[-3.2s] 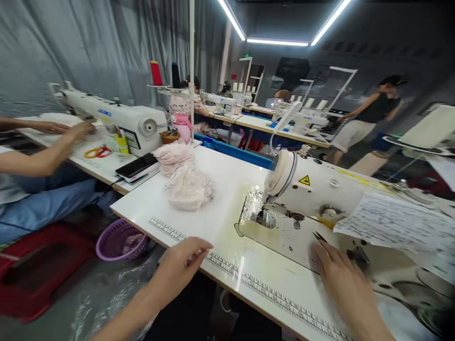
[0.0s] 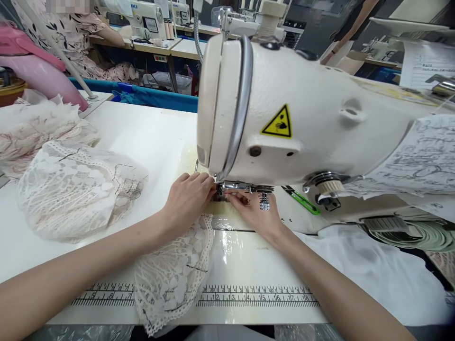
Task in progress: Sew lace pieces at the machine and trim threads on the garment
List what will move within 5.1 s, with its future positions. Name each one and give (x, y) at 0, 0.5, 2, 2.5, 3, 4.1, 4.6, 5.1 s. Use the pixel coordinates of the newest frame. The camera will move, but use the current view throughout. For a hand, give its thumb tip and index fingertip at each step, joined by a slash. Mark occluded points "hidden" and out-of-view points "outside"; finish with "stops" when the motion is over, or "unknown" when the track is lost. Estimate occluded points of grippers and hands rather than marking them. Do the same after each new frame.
pale pink lace piece: (174, 267) (175, 268) (198, 226) (198, 226) (198, 226) (200, 216) (206, 206) (204, 201)
left hand: (213, 186)/(208, 193) (212, 189)/(211, 194) (225, 218)/(231, 197) (227, 218)/(231, 198) (226, 218)/(232, 196) (183, 249)/(197, 250) (206, 214)/(209, 226) (205, 223)/(218, 217)
right hand: (229, 192)/(228, 197) (225, 192)/(218, 193) unknown

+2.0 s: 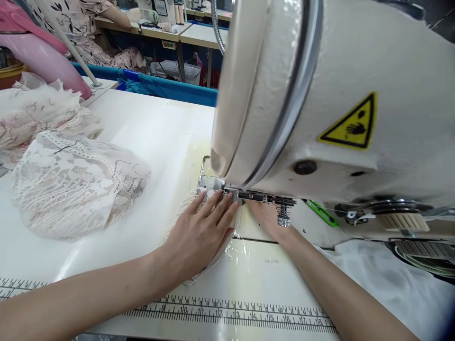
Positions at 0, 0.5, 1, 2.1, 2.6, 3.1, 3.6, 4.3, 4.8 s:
pale pink lace piece: (203, 235) (202, 232) (202, 232) (206, 222) (213, 212) (211, 207) (210, 203) (206, 197) (204, 192)
left hand: (232, 226)/(239, 202) (234, 225)/(240, 203) (233, 225)/(240, 201) (185, 263)/(200, 263) (212, 222)/(214, 234) (210, 231)/(224, 224) (212, 230)/(228, 221) (193, 226)/(214, 214) (198, 219)/(215, 207)

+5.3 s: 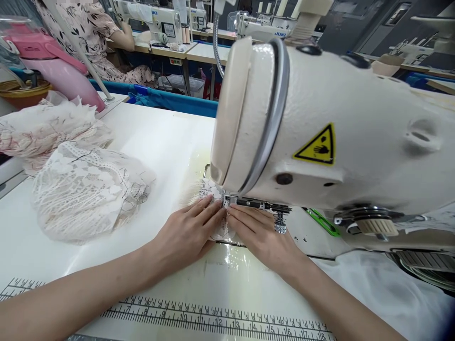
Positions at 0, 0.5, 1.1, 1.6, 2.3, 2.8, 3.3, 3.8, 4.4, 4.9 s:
pale pink lace piece: (206, 199) (208, 194) (205, 192) (205, 189) (204, 187) stops
left hand: (212, 229)/(225, 210) (219, 226)/(228, 208) (209, 222)/(221, 209) (211, 223)/(223, 211) (217, 224)/(224, 208) (221, 224)/(226, 207) (220, 224)/(229, 211) (213, 220)/(220, 212) (215, 217)/(221, 206) (210, 223)/(222, 211)
right hand: (247, 222)/(229, 216) (252, 218)/(232, 211) (237, 221)/(222, 216) (230, 225)/(219, 220) (234, 223)/(220, 219) (251, 217)/(233, 213) (250, 215)/(235, 208) (234, 221)/(220, 216) (229, 219)/(217, 218) (221, 234)/(216, 225)

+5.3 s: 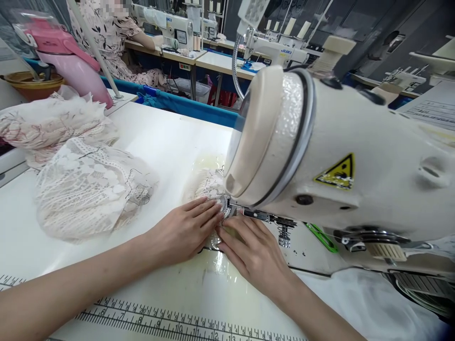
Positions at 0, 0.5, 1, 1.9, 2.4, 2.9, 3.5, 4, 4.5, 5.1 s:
green thread snips: (321, 236) (321, 236) (321, 236) (321, 236) (321, 236) (321, 236) (309, 230) (300, 226) (251, 279) (177, 305)
pale pink lace piece: (209, 189) (207, 189) (204, 189) (206, 185) (205, 180) (205, 179) (215, 182) (198, 214) (188, 232) (188, 236)
left hand: (213, 231)/(224, 217) (218, 237)/(224, 217) (221, 232)/(228, 216) (219, 229)/(224, 214) (221, 230)/(225, 211) (220, 229)/(225, 205) (199, 158)/(198, 156) (173, 237)/(182, 242) (162, 305)/(160, 303) (164, 325)/(158, 317)
right hand: (223, 241)/(219, 232) (229, 235)/(228, 227) (234, 231)/(234, 220) (228, 231)/(228, 213) (228, 230)/(231, 212) (263, 218)/(265, 217) (308, 232)/(296, 223) (314, 233)/(301, 214) (267, 279)/(250, 250) (206, 302)/(194, 275)

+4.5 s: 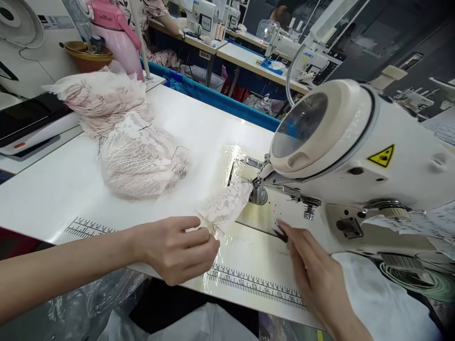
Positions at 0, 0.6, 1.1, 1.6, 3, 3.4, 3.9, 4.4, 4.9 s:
green thread snips: (286, 238) (232, 247) (263, 263) (256, 254) (279, 234) (270, 217) (267, 218) (265, 220) (258, 222)
pale pink lace piece: (225, 204) (225, 207) (227, 207) (230, 208) (245, 201) (234, 197) (230, 197) stops
left hand: (213, 251)/(208, 251) (215, 264)/(206, 261) (165, 321)/(177, 320) (190, 273)/(202, 270) (241, 221)/(245, 217) (240, 179)/(250, 189) (233, 175)/(243, 186) (236, 175)/(240, 180) (243, 178)/(244, 183)
right hand: (291, 244)/(279, 222) (245, 253)/(232, 236) (273, 255)/(246, 230) (259, 238)/(241, 234) (267, 224)/(251, 221) (267, 219)/(251, 193) (264, 219)/(247, 193) (264, 219)/(240, 197) (261, 222)/(233, 200)

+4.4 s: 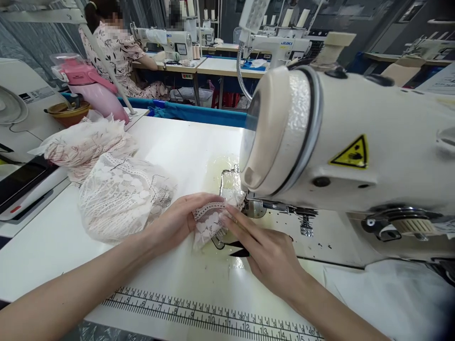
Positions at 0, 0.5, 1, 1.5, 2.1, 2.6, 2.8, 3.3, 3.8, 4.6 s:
green thread snips: (245, 251) (239, 253) (237, 252) (236, 252) (236, 252) (235, 251) (236, 252) (262, 241) (268, 229) (265, 226)
pale pink lace piece: (215, 217) (215, 217) (215, 216) (216, 216) (215, 216) (214, 215) (215, 215) (233, 210) (225, 215) (224, 219)
left hand: (214, 195)/(224, 197) (224, 196)/(230, 199) (221, 195)/(223, 203) (221, 194)/(224, 200) (220, 193)/(223, 200) (217, 192)/(225, 193) (218, 192)/(225, 193) (233, 238)/(253, 231) (228, 254)/(253, 248) (235, 261)/(249, 251)
right hand: (260, 239)/(225, 218) (258, 242)/(221, 222) (256, 242)/(220, 221) (254, 242)/(220, 222) (254, 244)/(219, 221) (254, 244)/(219, 221) (253, 244)/(218, 222) (250, 234)/(239, 203) (252, 220)/(242, 217) (249, 220)/(243, 214)

